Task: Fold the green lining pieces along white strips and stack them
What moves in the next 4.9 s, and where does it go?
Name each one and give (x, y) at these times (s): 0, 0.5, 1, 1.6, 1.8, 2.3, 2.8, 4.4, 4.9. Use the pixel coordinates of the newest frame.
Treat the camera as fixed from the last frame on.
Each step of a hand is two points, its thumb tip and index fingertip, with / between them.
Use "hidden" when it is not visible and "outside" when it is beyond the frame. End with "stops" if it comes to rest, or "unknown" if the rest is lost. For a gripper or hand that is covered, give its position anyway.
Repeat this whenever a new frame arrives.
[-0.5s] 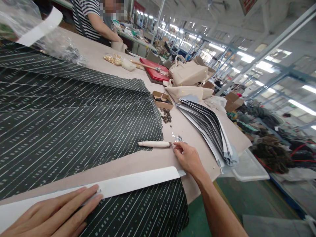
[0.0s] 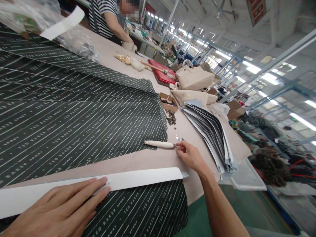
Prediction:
green striped lining piece with white strip: hidden hidden (99, 227) (97, 233) (98, 233) (98, 234) (102, 224) outside outside
white-handled hand tool: (160, 144) (160, 144) (160, 144) (160, 144) (160, 144) (160, 144) (161, 143) (105, 173) (62, 187)
small silver washer: hidden (182, 151) (120, 177) (102, 184) (103, 184) (107, 180) hidden hidden hidden
right hand: (180, 152)/(176, 146) (179, 151)/(181, 145) (119, 178)/(124, 173) (106, 184)/(104, 186) (109, 184)/(105, 187) (108, 181)/(108, 182) (155, 144)/(156, 140) (71, 163)/(101, 183) (15, 191)/(58, 203)

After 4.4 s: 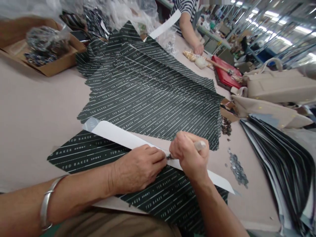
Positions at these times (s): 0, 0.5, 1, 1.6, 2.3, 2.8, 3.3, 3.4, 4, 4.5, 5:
green striped lining piece with white strip: (156, 188) (154, 188) (155, 188) (154, 170) (233, 140) outside (286, 161) stops
green striped lining piece with white strip: (156, 102) (156, 102) (156, 102) (156, 102) (156, 102) (156, 102) (156, 102) (156, 102) (156, 102) (156, 102) (164, 109)
white-handled hand tool: (188, 150) (164, 145) (185, 157) (205, 146) (214, 155) (214, 155) (214, 155) (214, 155) (214, 155) (228, 153) (232, 155)
left hand: (161, 170)/(165, 166) (158, 168)/(163, 166) (160, 172)/(160, 170) (156, 157)/(164, 153) unknown
right hand: (177, 133)/(184, 155) (148, 135)/(165, 153) (184, 140)/(190, 164) (194, 140)/(203, 150) outside/(315, 142) outside (243, 139)/(241, 139) (229, 138)/(229, 139) (227, 148)/(219, 148) (232, 155)/(228, 153) (236, 153)/(234, 148)

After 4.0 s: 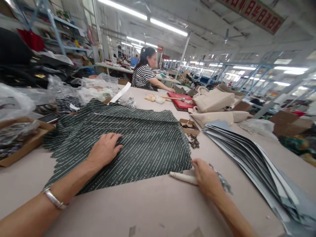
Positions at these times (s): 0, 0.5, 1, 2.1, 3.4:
green striped lining piece with white strip: (128, 150) (128, 150) (131, 152) outside outside
white-handled hand tool: (185, 178) (200, 167) (203, 168) (207, 173) (207, 173)
left hand: (120, 144)/(122, 137) (120, 144)/(120, 135) (118, 145)/(120, 143) (118, 202)/(119, 201) (137, 215)/(137, 216)
right hand: (194, 164)/(191, 167) (205, 168)/(203, 167) (207, 165)/(205, 161) (160, 213)/(159, 215) (144, 213)/(142, 202)

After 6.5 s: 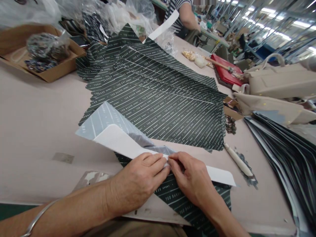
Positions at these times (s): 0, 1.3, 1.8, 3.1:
green striped lining piece with white strip: (163, 184) (165, 178) (165, 185) (170, 186)
white-handled hand tool: (239, 161) (207, 170) (189, 165) (154, 145)
left hand: (164, 178)/(171, 167) (162, 175)/(172, 168) (164, 177)/(172, 166) (158, 172)/(165, 171)
right hand: (173, 161)/(169, 161) (249, 154)/(236, 165) (227, 148)/(216, 159) (134, 135)/(139, 153)

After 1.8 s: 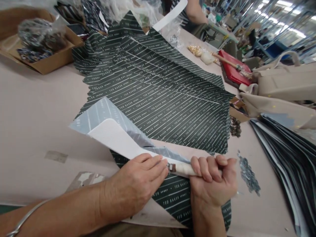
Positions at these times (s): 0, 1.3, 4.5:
green striped lining piece with white strip: (163, 184) (169, 185) (298, 166)
white-handled hand tool: (190, 169) (153, 149) (229, 158)
left hand: (163, 181)/(171, 170) (156, 175)/(164, 174) (186, 156)/(193, 151)
right hand: (233, 154)/(220, 166) (131, 137)/(136, 157) (231, 132)/(231, 135)

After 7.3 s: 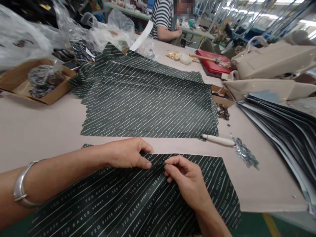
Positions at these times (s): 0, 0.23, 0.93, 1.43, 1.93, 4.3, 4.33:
green striped lining piece with white strip: (138, 194) (141, 192) (148, 196) (156, 202) (163, 197) hidden hidden
left hand: (152, 168)/(151, 169) (157, 168)/(159, 168) (158, 167)/(157, 164) (162, 169)/(161, 172) (162, 163)/(167, 167) unknown
right hand: (164, 165)/(163, 165) (164, 163)/(161, 165) (166, 163)/(164, 149) (172, 174)/(168, 177) (177, 168)/(172, 170) (238, 129)/(232, 128) (238, 129)/(232, 127)

